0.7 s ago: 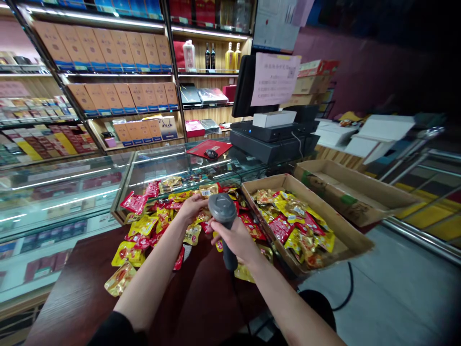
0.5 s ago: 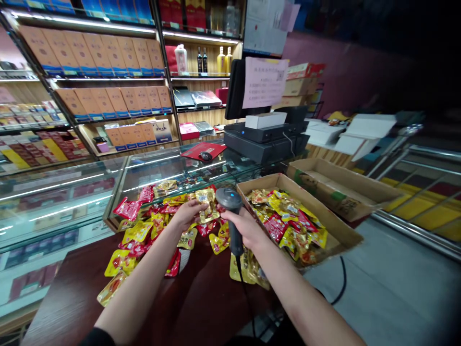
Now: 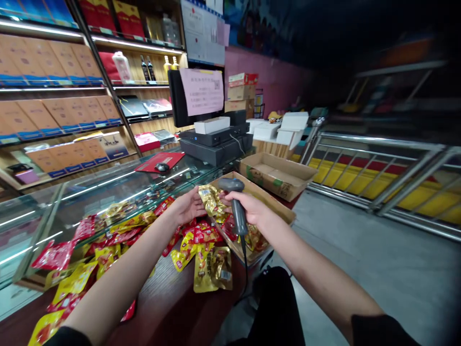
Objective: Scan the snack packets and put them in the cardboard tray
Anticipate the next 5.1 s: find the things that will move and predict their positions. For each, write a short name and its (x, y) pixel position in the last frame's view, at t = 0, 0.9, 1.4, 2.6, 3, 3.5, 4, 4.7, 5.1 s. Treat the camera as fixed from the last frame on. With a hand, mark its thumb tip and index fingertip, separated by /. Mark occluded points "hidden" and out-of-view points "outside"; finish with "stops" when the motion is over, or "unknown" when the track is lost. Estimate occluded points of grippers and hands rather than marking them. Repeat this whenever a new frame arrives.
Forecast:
handheld barcode scanner: (236, 200) (214, 237) (200, 259) (188, 230) (189, 231) (175, 258) (171, 265) (210, 223) (254, 195)
gold snack packet: (212, 202) (237, 204) (237, 204) (237, 204) (237, 204) (237, 204) (237, 204) (237, 204) hidden
yellow snack packet: (185, 252) (185, 252) (185, 253) (176, 236) (176, 220) (167, 213) (169, 214) (192, 213) (232, 199)
left hand: (199, 187)/(211, 195) (172, 219)/(181, 222) (170, 253)/(173, 244) (165, 239)/(165, 226) (163, 220)/(161, 217) (162, 209)/(159, 207) (165, 211)/(161, 210) (186, 208)/(188, 204) (224, 180)/(220, 175)
right hand: (226, 198)/(223, 194) (203, 236)/(200, 229) (190, 262)/(189, 256) (175, 234)/(177, 226) (175, 232)/(179, 225) (160, 265)/(165, 266) (155, 270)/(162, 269) (198, 222)/(199, 215) (244, 193)/(243, 189)

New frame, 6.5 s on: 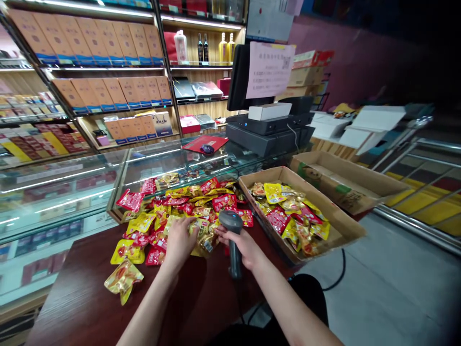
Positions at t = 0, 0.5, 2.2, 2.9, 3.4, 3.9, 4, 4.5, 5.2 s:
handheld barcode scanner: (233, 236) (234, 241) (228, 211) (284, 187) (325, 191) (240, 227) (233, 233) (227, 233) (240, 216)
gold snack packet: (206, 235) (211, 235) (212, 181) (264, 185) (307, 200) hidden hidden hidden hidden
long yellow-gold snack packet: (197, 248) (197, 248) (197, 248) (197, 248) (197, 248) (197, 248) (197, 248) (204, 244) (212, 205)
left hand: (200, 228)/(199, 221) (211, 241)/(207, 226) (217, 178)/(208, 177) (264, 181)/(257, 180) (285, 181)/(277, 177) (214, 211)/(214, 207) (203, 220)/(204, 215) (205, 232)/(207, 228) (213, 202)/(211, 195)
right hand: (222, 234)/(221, 230) (223, 242)/(222, 238) (218, 211)/(222, 215) (274, 184)/(272, 181) (314, 187)/(310, 182) (231, 225)/(229, 221) (223, 231)/(222, 228) (219, 233)/(217, 228) (228, 217)/(226, 211)

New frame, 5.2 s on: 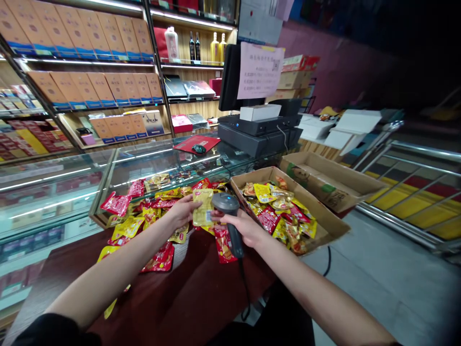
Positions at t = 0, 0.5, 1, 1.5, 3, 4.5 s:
handheld barcode scanner: (230, 218) (229, 216) (229, 216) (242, 200) (229, 203) (233, 211)
long yellow-gold snack packet: (203, 207) (208, 185) (207, 186) (218, 191) (282, 191) (282, 191)
red snack packet: (216, 203) (216, 203) (216, 203) (216, 203) (216, 203) (210, 194)
left hand: (204, 203)/(202, 196) (210, 183)/(207, 176) (208, 183)/(206, 177) (216, 186)/(217, 180) (190, 199)/(191, 194) (213, 189)/(210, 189)
right hand: (219, 219)/(217, 213) (220, 219)/(223, 220) (220, 219)/(222, 220) (233, 200)/(232, 194) (221, 200)/(221, 196) (222, 209)/(223, 204)

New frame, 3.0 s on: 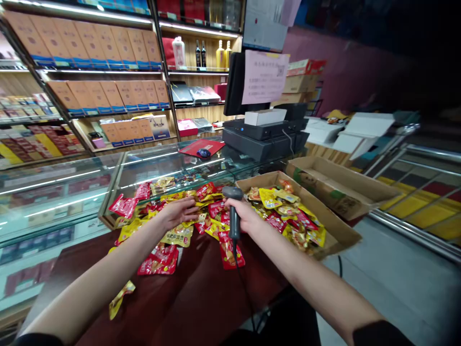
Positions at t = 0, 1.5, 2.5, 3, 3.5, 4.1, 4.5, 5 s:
handheld barcode scanner: (233, 208) (237, 216) (228, 224) (232, 220) (293, 193) (263, 211) (220, 218) (217, 220)
red snack packet: (218, 209) (214, 198) (217, 185) (216, 186) (262, 192) (270, 212) stops
left hand: (195, 203)/(196, 198) (217, 193)/(215, 193) (223, 184)/(218, 185) (220, 185)/(216, 188) (273, 186)/(269, 188) (236, 198)/(235, 200) (186, 210)/(188, 209) (207, 223)/(202, 212)
right hand: (226, 204)/(226, 201) (226, 213)/(227, 209) (215, 223)/(220, 225) (222, 216)/(223, 215) (281, 189)/(283, 186) (252, 208)/(252, 205) (211, 216)/(212, 215) (211, 216)/(210, 214)

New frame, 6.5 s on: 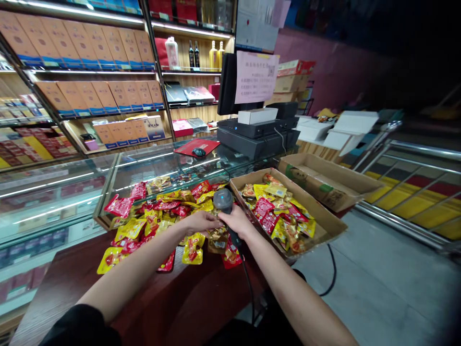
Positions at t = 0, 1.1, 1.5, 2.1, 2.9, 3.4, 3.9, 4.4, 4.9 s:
handheld barcode scanner: (226, 210) (233, 241) (232, 242) (246, 224) (291, 200) (224, 243) (220, 237) (239, 220) (240, 221)
gold snack packet: (217, 237) (212, 202) (212, 202) (220, 201) (256, 189) hidden hidden hidden hidden
yellow snack packet: (193, 248) (193, 248) (193, 248) (193, 248) (193, 248) (193, 248) (198, 238) (214, 212) (214, 207)
left hand: (225, 227)/(221, 230) (216, 192)/(212, 194) (214, 193)/(211, 194) (222, 191)/(219, 194) (252, 181)/(249, 180) (194, 229)/(195, 223) (204, 230)/(204, 224) (215, 211)/(213, 203) (216, 206)/(211, 202)
right hand: (219, 214)/(218, 209) (220, 240)/(224, 246) (218, 242)/(223, 247) (235, 224)/(234, 217) (281, 198)/(277, 191) (212, 243)/(211, 237) (211, 236)/(208, 231) (230, 220)/(228, 212) (230, 221)/(228, 215)

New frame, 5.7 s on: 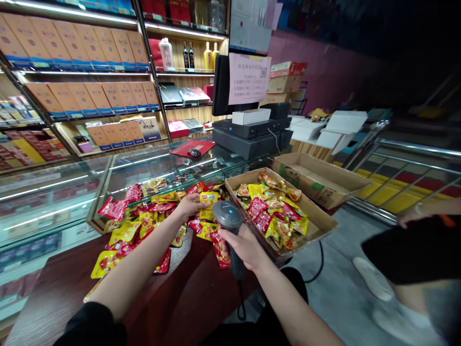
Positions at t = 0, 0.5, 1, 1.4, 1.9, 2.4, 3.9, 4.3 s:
handheld barcode scanner: (231, 231) (235, 230) (263, 237) (288, 244) (247, 249) (247, 241) (449, 307) (433, 295)
yellow snack packet: (209, 205) (210, 207) (255, 200) (272, 203) stops
red snack packet: (222, 252) (222, 252) (222, 252) (222, 252) (222, 252) (220, 234) (355, 234) (342, 227)
left hand: (212, 206)/(206, 200) (214, 207)/(209, 202) (262, 194)/(256, 193) (238, 212)/(238, 209) (218, 238)/(220, 239) (226, 236)/(224, 226) (392, 253)/(382, 233) (373, 246)/(365, 225)

